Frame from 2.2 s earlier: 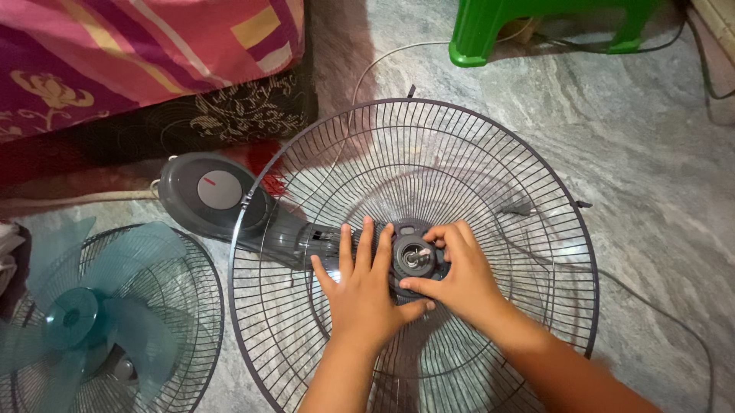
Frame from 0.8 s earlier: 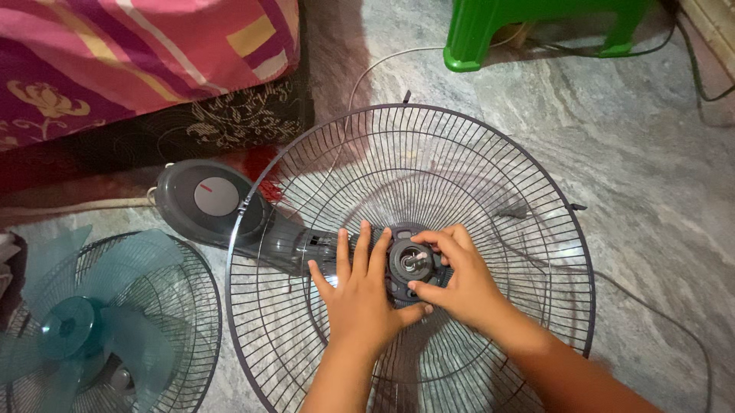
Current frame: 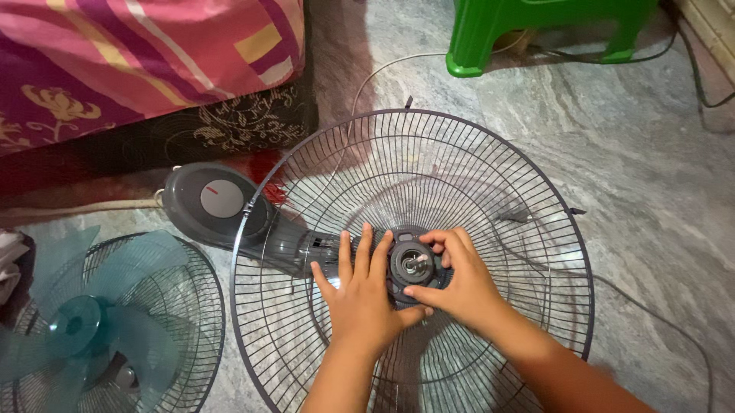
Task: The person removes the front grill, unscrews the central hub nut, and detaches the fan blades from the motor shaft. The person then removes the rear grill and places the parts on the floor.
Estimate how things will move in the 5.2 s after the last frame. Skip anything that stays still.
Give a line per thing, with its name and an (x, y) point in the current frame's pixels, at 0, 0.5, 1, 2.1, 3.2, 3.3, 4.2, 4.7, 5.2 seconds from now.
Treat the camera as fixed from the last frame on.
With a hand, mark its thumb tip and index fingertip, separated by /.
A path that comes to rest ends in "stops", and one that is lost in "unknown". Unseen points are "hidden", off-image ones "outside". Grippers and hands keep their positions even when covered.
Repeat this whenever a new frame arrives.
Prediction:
right hand: (411, 296)/(423, 244) (411, 296)/(423, 243) (410, 296)/(426, 244) (403, 294)/(425, 241) (401, 300)/(422, 240) (399, 298)/(423, 242) (405, 290)/(418, 243) (394, 293)/(427, 243) (411, 291)/(415, 243)

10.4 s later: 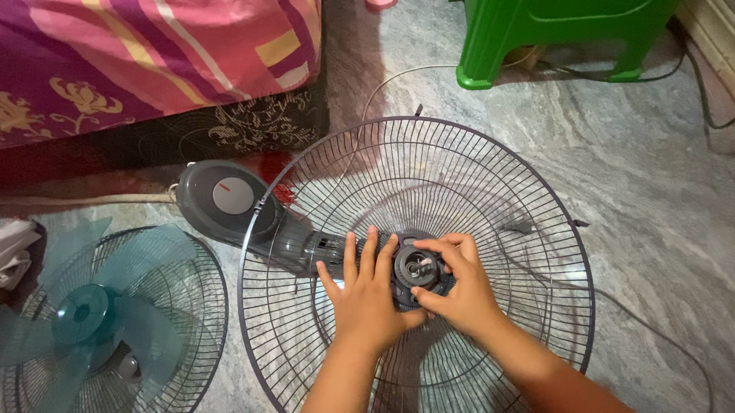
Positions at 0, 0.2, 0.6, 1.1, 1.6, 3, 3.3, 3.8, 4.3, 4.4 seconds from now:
dark gray plastic ring nut: (417, 266) (418, 267) (421, 265) (422, 266) (420, 266) (521, 249) (591, 245) (704, 236) (714, 234) (721, 236)
left hand: (423, 323)/(392, 234) (426, 325)/(392, 235) (428, 322)/(394, 235) (427, 323)/(393, 238) (429, 326)/(392, 237) (515, 327)/(500, 215) (557, 323)/(568, 207) (688, 305)/(677, 203) (690, 285)/(695, 211) (689, 282)/(700, 214)
right hand: (414, 295)/(420, 245) (407, 297)/(432, 247) (415, 298)/(429, 243) (417, 299)/(425, 243) (416, 294)/(421, 248) (511, 282)/(529, 217) (580, 276)/(606, 217) (691, 257)/(724, 212) (700, 248)/outside (707, 246)/outside

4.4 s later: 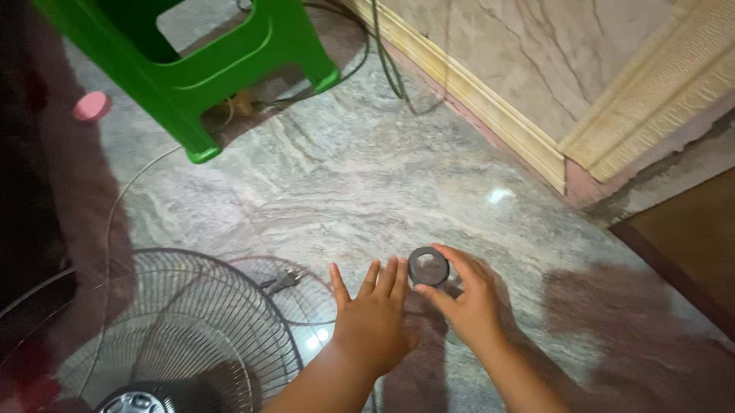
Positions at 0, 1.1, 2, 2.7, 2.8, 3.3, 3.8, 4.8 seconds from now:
dark gray plastic ring nut: (428, 267) (458, 211) (456, 211) (460, 207) (475, 220) stops
left hand: (412, 338)/(400, 259) (448, 274)/(437, 218) (452, 265)/(438, 211) (444, 259)/(418, 209) (439, 265)/(419, 209) (389, 256)/(382, 199) (253, 367)/(193, 288) outside
right hand: (418, 287)/(437, 246) (447, 225)/(470, 197) (444, 225)/(470, 193) (467, 214)/(474, 192) (470, 214)/(480, 191) (424, 232)/(441, 195) (305, 313)/(310, 257) outside/(205, 409)

